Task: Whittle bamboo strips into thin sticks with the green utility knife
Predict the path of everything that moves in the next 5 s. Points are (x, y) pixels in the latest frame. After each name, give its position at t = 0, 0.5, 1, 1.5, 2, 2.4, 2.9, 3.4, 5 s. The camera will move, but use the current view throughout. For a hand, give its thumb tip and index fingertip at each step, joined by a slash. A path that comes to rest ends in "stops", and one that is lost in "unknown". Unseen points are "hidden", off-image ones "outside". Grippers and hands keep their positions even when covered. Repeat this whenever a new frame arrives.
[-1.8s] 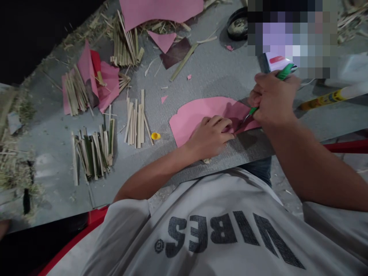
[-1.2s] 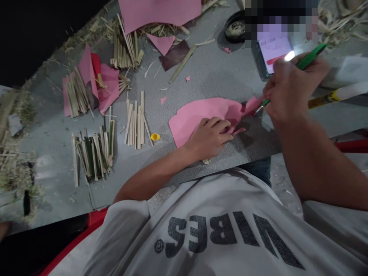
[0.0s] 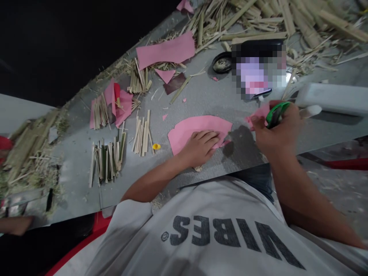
green utility knife: (276, 114) (257, 131) (237, 148) (228, 148) (210, 129) (212, 142) (220, 135) (252, 85) (165, 144)
crumpled pink paper scrap: (259, 117) (241, 135) (221, 155) (214, 157) (205, 130) (204, 136) (211, 141) (222, 9) hidden
left hand: (215, 149)/(220, 140) (213, 151)/(217, 141) (217, 157)/(214, 147) (210, 156)/(212, 153) (202, 135)/(203, 138) (206, 154)/(197, 155) (218, 145)/(199, 140) (198, 161)/(192, 158) (202, 175)/(199, 162)

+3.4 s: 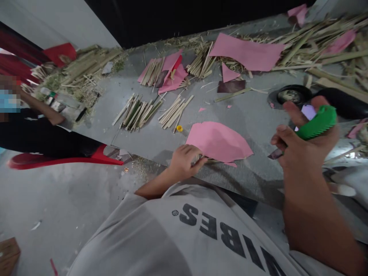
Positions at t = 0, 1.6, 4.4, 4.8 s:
green utility knife: (308, 130) (190, 129) (198, 98) (217, 143)
left hand: (207, 159)/(203, 154) (200, 172)/(205, 161) (197, 174)/(206, 157) (195, 176)/(194, 153)
right hand: (272, 125)/(299, 108) (179, 112)/(189, 128) (184, 98)/(192, 106) (210, 147)/(219, 149)

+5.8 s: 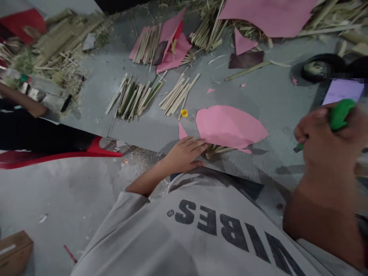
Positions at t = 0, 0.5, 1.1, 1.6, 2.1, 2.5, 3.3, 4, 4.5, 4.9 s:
green utility knife: (333, 120) (288, 105) (266, 102) (252, 102) (244, 101) (242, 97) (231, 94) (218, 94) (211, 96) (214, 88)
left hand: (207, 169)/(210, 146) (251, 166)/(260, 145) (252, 166)/(268, 153) (250, 164)/(270, 153) (247, 166)/(268, 153) (247, 166)/(268, 154) (249, 166)/(269, 156) (254, 160)/(271, 156) (253, 158)/(271, 155) (248, 153)/(265, 137)
right hand: (298, 111)/(309, 121) (276, 90)/(280, 109) (251, 90)/(261, 109) (237, 102)/(252, 113) (232, 103)/(245, 112) (229, 98)/(242, 108) (218, 95)/(232, 106) (208, 98)/(222, 103) (200, 103)/(216, 105) (204, 89)/(220, 99)

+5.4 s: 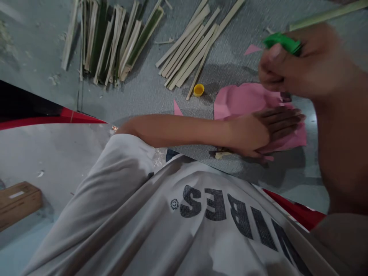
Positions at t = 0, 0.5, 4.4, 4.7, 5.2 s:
green utility knife: (284, 48) (296, 47) (305, 27) (284, 60) (327, 68)
long curved pink paper strip: hidden hidden hidden (267, 85) (309, 88)
left hand: (271, 163)/(298, 126) (272, 161)/(299, 125) (269, 158)/(298, 125) (259, 153)/(290, 128) (268, 155)/(292, 127)
right hand: (265, 50)/(284, 71) (278, 49)/(290, 72) (258, 55)/(298, 46) (250, 83)/(276, 74) (290, 80)/(306, 83)

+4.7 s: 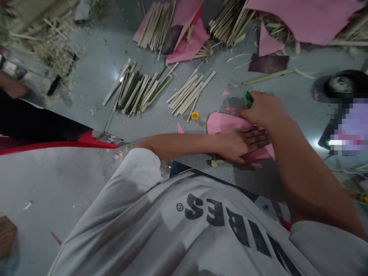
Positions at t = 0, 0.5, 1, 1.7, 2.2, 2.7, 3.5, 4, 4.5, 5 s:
green utility knife: (248, 99) (275, 103) (282, 116) (279, 117) (289, 130) (298, 131) (295, 144) (303, 149) (306, 150) (296, 150)
pink paper fan with bamboo ribs: (237, 135) (237, 134) (235, 136) (234, 136) (235, 134) (234, 135) (236, 134) (223, 149) (220, 148) (220, 151)
long curved pink paper strip: (239, 112) (263, 113) (266, 112) (266, 111) (280, 110) (297, 107) (331, 119) stops
short curved pink paper strip: hidden hidden hidden hidden hidden (280, 122) (286, 126) (290, 127) stops
left hand: (249, 162)/(268, 141) (256, 163)/(268, 140) (254, 161)/(254, 146) (256, 160)/(257, 143) (256, 158)/(261, 138) (250, 159)/(259, 138) (250, 160)/(259, 136) (210, 176)/(212, 164) (200, 172)/(199, 154) (201, 171)/(205, 159)
right hand: (231, 112)/(246, 106) (256, 110)/(267, 111) (263, 122)/(279, 117) (267, 120)/(276, 117) (268, 137)/(286, 126) (282, 130)/(298, 130) (290, 146)/(297, 144) (293, 147)/(299, 147) (292, 146)/(300, 145) (280, 146)/(292, 144)

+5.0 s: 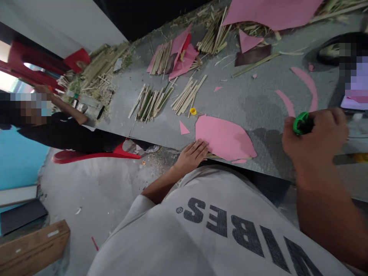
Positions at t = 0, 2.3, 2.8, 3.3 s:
green utility knife: (302, 123) (279, 132) (276, 133) (272, 134)
pink paper fan with bamboo ribs: (223, 139) hidden hidden (200, 98)
right hand: (284, 123)/(297, 119) (268, 130)/(273, 131) (266, 132)/(272, 132) (264, 134)/(269, 136)

